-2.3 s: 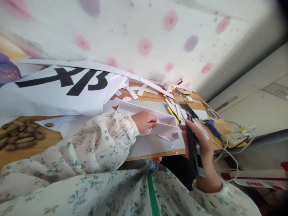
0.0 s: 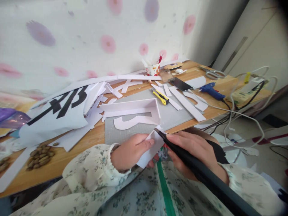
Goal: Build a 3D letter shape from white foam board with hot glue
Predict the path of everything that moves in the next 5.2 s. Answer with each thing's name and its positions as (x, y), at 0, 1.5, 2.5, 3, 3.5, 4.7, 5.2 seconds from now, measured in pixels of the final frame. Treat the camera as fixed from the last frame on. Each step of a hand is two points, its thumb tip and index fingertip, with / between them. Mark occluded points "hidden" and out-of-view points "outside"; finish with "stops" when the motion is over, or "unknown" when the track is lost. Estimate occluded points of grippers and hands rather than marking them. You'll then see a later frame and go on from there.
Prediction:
black utility knife: (202, 173) (156, 159) (156, 159) (157, 158) (167, 148) (192, 167) (195, 164)
small white foam board rectangle: (151, 148) (137, 128) (137, 129) (135, 130) (125, 136) (149, 150) (146, 147)
left hand: (159, 141)/(159, 152) (133, 134)/(133, 135) (133, 134)/(132, 136) (133, 132)/(131, 135) (128, 132)/(129, 135) (163, 160)/(154, 140) (158, 157)/(148, 142)
right hand: (170, 150)/(165, 136) (145, 142)/(136, 133) (145, 144)/(138, 137) (146, 144)/(140, 138) (150, 139)/(147, 131) (164, 156)/(166, 135) (170, 154)/(172, 133)

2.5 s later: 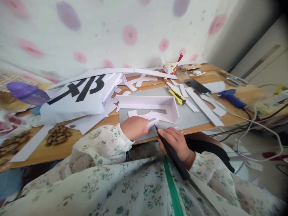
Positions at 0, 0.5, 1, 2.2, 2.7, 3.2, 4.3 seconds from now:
black utility knife: (173, 155) (173, 154) (185, 146) (221, 167) (225, 165) (216, 186) (214, 191)
small white foam board rectangle: (152, 124) (150, 124) (141, 128) (167, 145) (166, 142) (169, 146) (166, 149)
left hand: (148, 128)/(145, 129) (147, 126)/(144, 129) (145, 124)/(144, 128) (183, 156)/(171, 137) (180, 153)/(166, 137) (172, 159)/(180, 150) (167, 163)/(175, 156)
right hand: (161, 139)/(157, 131) (161, 139)/(157, 133) (166, 135)/(166, 126) (187, 153)/(193, 133) (192, 152)/(200, 131) (191, 165)/(184, 160) (192, 167)/(185, 165)

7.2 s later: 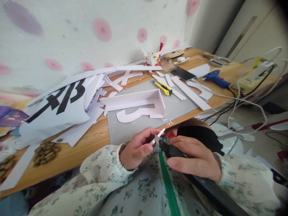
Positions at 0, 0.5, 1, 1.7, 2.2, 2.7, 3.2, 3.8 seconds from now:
black utility knife: (200, 182) (200, 186) (201, 183) (201, 184) (201, 184) (203, 180) (204, 189) (204, 181)
small white foam board rectangle: (157, 137) (156, 139) (154, 143) stops
left hand: (154, 147)/(166, 134) (153, 149)/(167, 135) (153, 153)/(167, 136) (152, 154)/(164, 136) (150, 155)/(163, 139) (147, 154)/(161, 138) (147, 156)/(163, 139) (142, 156)/(160, 139)
right hand: (182, 172)/(169, 165) (179, 172)/(168, 171) (181, 173)/(170, 171) (181, 171)/(171, 171) (179, 171)/(171, 171) (182, 169)/(172, 167) (176, 173)/(169, 175) (180, 169)/(172, 166)

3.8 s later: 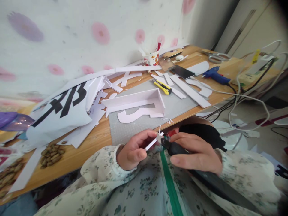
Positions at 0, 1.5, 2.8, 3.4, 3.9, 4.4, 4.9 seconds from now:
black utility knife: (203, 176) (202, 185) (204, 185) (205, 173) (208, 181) (209, 180) (209, 173)
small white foam board rectangle: (153, 142) (153, 143) (153, 145) (151, 144) (152, 146) (150, 145) (150, 148)
left hand: (143, 154)/(160, 138) (144, 154)/(161, 139) (142, 158)/(160, 141) (138, 157)/(159, 140) (143, 158)/(158, 144) (137, 157)/(157, 139) (137, 166)/(158, 143)
right hand: (180, 166)/(171, 163) (180, 169)/(168, 170) (181, 171)/(171, 171) (184, 163)/(175, 154) (184, 170)/(173, 165) (184, 167)/(175, 164) (186, 166)/(175, 156)

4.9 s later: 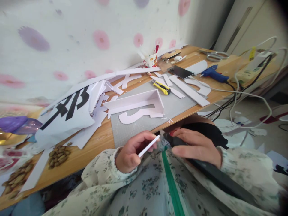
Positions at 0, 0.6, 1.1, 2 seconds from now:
black utility knife: (205, 168) (200, 150) (220, 156) (200, 127)
small white foam board rectangle: (149, 146) (151, 148) (149, 155) (120, 154)
left hand: (136, 161)/(157, 141) (138, 129)/(166, 142) (137, 132)/(165, 144) (112, 140)/(133, 146)
right hand: (184, 162)/(172, 153) (169, 138)/(168, 120) (179, 139)/(181, 121) (189, 118)/(180, 107)

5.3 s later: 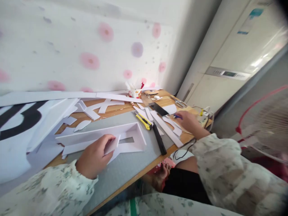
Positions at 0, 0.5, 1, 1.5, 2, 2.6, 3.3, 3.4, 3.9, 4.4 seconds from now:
small white foam board rectangle: (113, 145) (111, 141) (118, 151) (120, 147) (133, 147) (137, 147) stops
blue hot glue gun: (179, 116) (181, 115) (178, 113) (165, 125) (173, 122) (175, 122) stops
left hand: (114, 148)/(115, 139) (114, 140)/(113, 138) (120, 146)/(120, 144) (118, 152)/(117, 149) (129, 148)/(131, 148) (133, 145)/(136, 145) stops
right hand: (175, 119)/(172, 119) (184, 119)/(184, 116) (169, 123)/(166, 114) (161, 134)/(159, 131) (169, 131)/(168, 128) (169, 131)/(169, 128) stops

